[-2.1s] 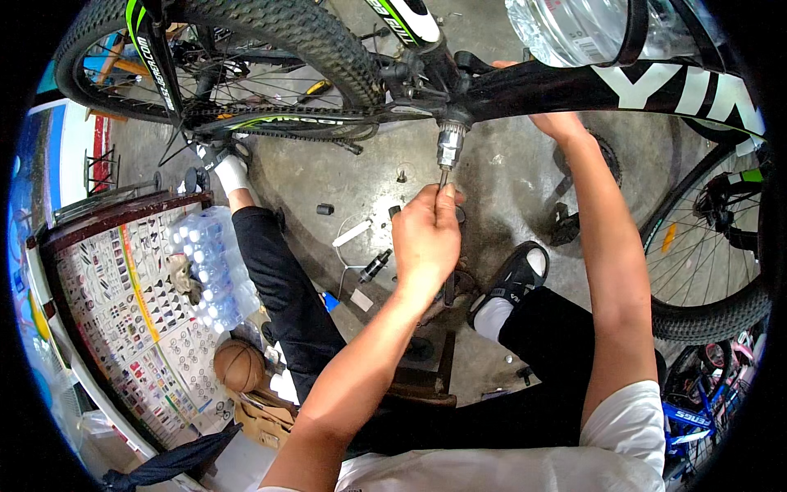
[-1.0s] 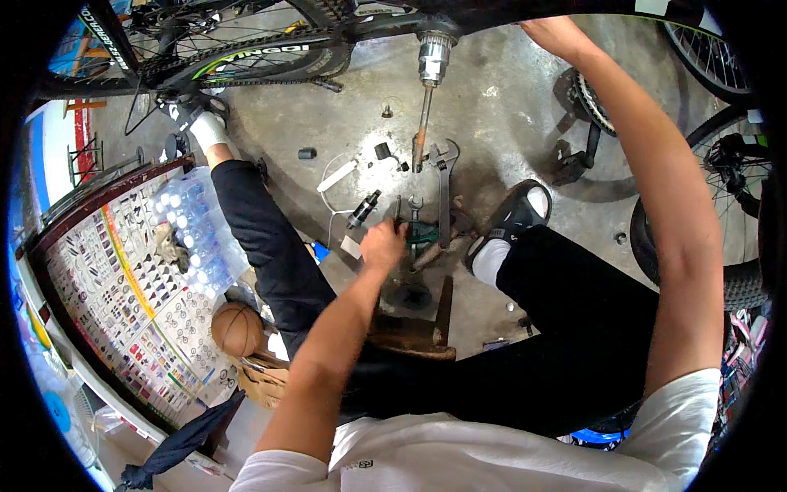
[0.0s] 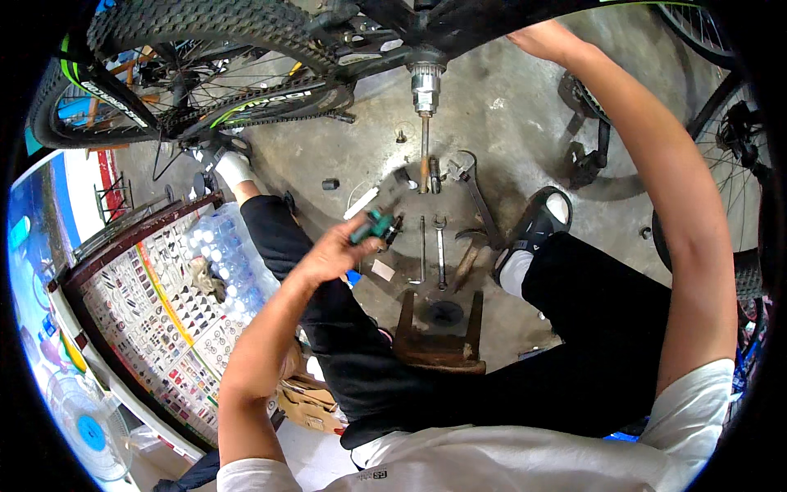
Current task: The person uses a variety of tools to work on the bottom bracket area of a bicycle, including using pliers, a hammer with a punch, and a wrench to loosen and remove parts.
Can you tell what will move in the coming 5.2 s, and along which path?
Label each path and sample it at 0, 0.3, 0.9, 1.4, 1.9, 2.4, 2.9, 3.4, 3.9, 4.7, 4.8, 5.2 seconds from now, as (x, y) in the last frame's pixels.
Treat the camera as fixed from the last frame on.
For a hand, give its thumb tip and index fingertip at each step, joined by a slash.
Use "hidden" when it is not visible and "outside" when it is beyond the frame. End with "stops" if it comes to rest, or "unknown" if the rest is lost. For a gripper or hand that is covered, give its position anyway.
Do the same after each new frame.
green-handled pliers: (379, 221) (372, 163) (387, 143) (390, 140) (403, 142) (366, 135) (354, 120) (391, 143) (411, 136) (376, 135) (371, 134) (364, 125)
left hand: (379, 246)/(382, 227) (372, 191)/(386, 153) (378, 184)/(391, 135) (336, 118)/(368, 113) (377, 121)/(394, 121) (306, 113)/(310, 123) (321, 68)/(269, 92) (361, 133)/(385, 131) (405, 115)/(417, 120) (322, 116)/(324, 111) (316, 109)/(315, 102) (284, 95)/(290, 97)

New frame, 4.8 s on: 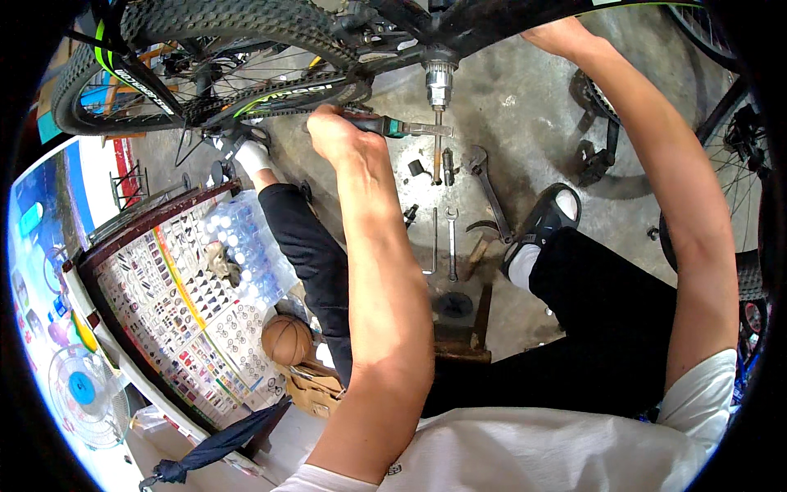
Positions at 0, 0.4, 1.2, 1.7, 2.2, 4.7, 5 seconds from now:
green-handled pliers: (386, 125) (381, 117) (366, 159) (410, 178) (396, 177) (453, 232) (453, 232)
left hand: (334, 102)/(334, 95) (305, 87)/(311, 90) (301, 154)/(313, 149) (379, 175)/(413, 174) (358, 171)/(379, 169) (426, 81)/(456, 101) (426, 82)/(456, 102)

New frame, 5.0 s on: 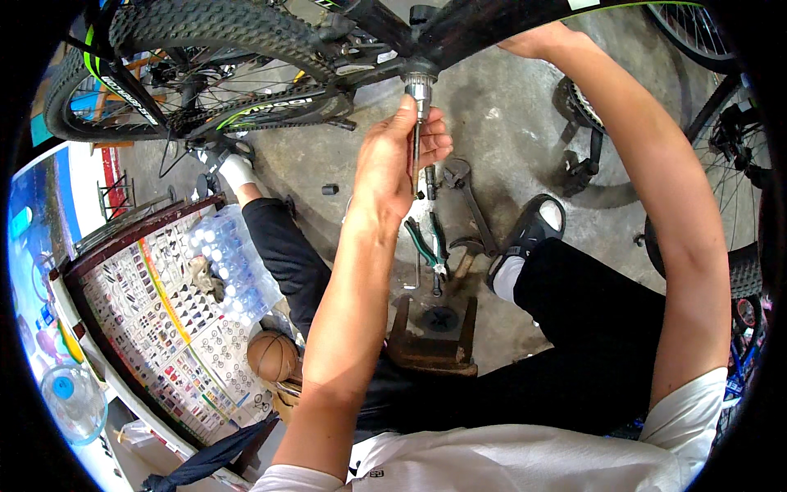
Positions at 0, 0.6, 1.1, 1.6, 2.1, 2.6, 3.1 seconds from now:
left hand: (407, 95)/(437, 115) (405, 102)/(433, 118) (401, 101)/(434, 116) (416, 128)/(420, 132) (420, 132)/(405, 132) (406, 127)/(424, 129) (395, 168)/(406, 168)

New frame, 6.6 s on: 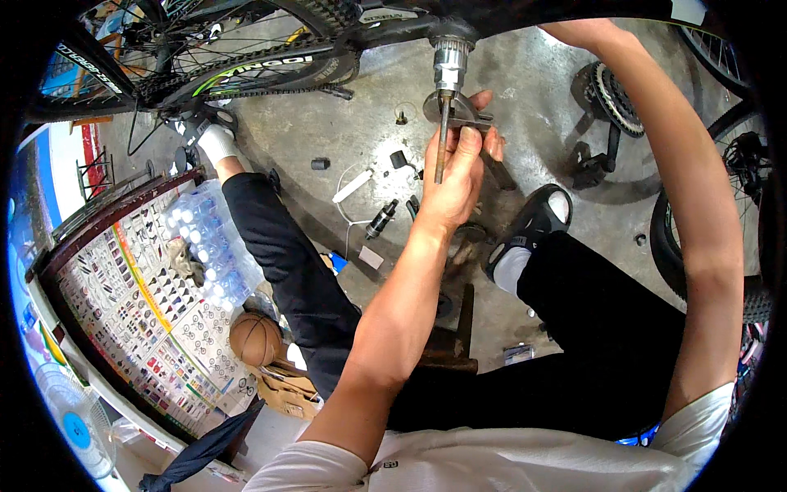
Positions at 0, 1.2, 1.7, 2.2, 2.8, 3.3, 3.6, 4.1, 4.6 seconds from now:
adjustable wrench: (465, 121) (456, 112) (421, 105) (410, 104) (404, 104) (401, 103) (400, 101) stops
left hand: (472, 127)/(484, 98) (484, 119)/(481, 107) (441, 121)/(433, 106) (423, 123)/(400, 89) (410, 122)/(388, 96) (397, 120)/(377, 94) (395, 118)/(374, 95) (390, 119)/(371, 96) (397, 111)/(380, 87)

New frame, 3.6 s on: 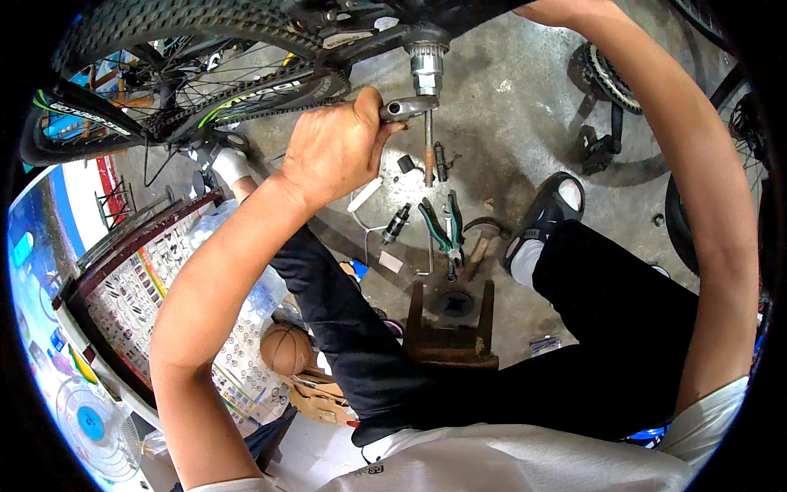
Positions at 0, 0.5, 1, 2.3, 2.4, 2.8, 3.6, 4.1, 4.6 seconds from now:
adjustable wrench: (389, 111) (388, 111) (387, 106) (389, 108) (389, 108) (389, 108) (371, 170) (430, 212) (427, 224)
left hand: (389, 127)/(366, 107) (384, 129)/(364, 109) (390, 120)/(371, 100) (373, 126)/(356, 103) (372, 126)/(355, 103) (370, 123)/(351, 106) (383, 186)/(362, 172) (443, 210)/(425, 206) (411, 64)/(451, 84)
right hand: (500, 6)/outside (497, 8)/outside (500, 4)/outside outside outside (474, 7)/outside (481, 16)/(471, 2) outside outside

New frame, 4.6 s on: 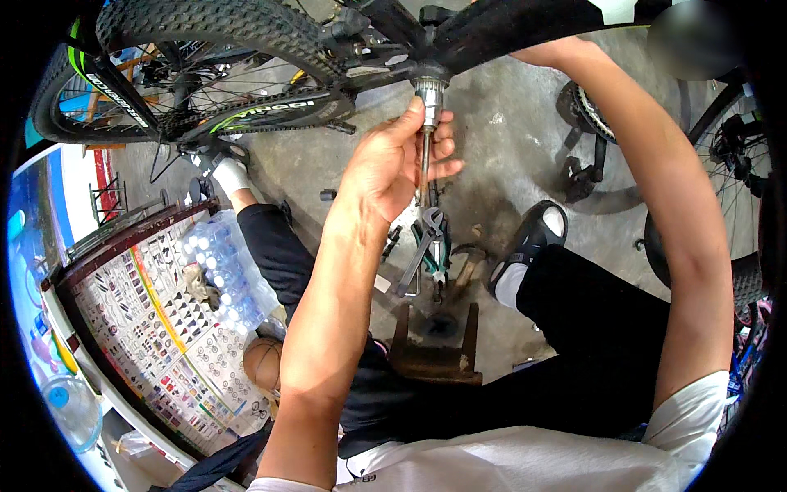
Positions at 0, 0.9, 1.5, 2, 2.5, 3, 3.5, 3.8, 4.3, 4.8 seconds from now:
black crank arm: (438, 16) (436, 16) (448, 20) (442, 22) (450, 16) (449, 17) (461, 13) (462, 11) (465, 11) (470, 11)
left hand: (416, 96)/(449, 115) (418, 110)/(445, 134) (424, 242)/(433, 252) (438, 253)/(444, 263) (435, 261)/(440, 270) (418, 215)/(443, 219) (429, 187)/(449, 189) stops
right hand: (489, 36)/(478, 23) (447, 48)/(438, 38) (486, 49)/(471, 27) (469, 41)/(456, 38) (496, 51)/(482, 31) (478, 25)/(460, 21) (591, 10)/(575, 4) (607, 10)/(591, 3) (611, 5)/outside (608, 1)/outside

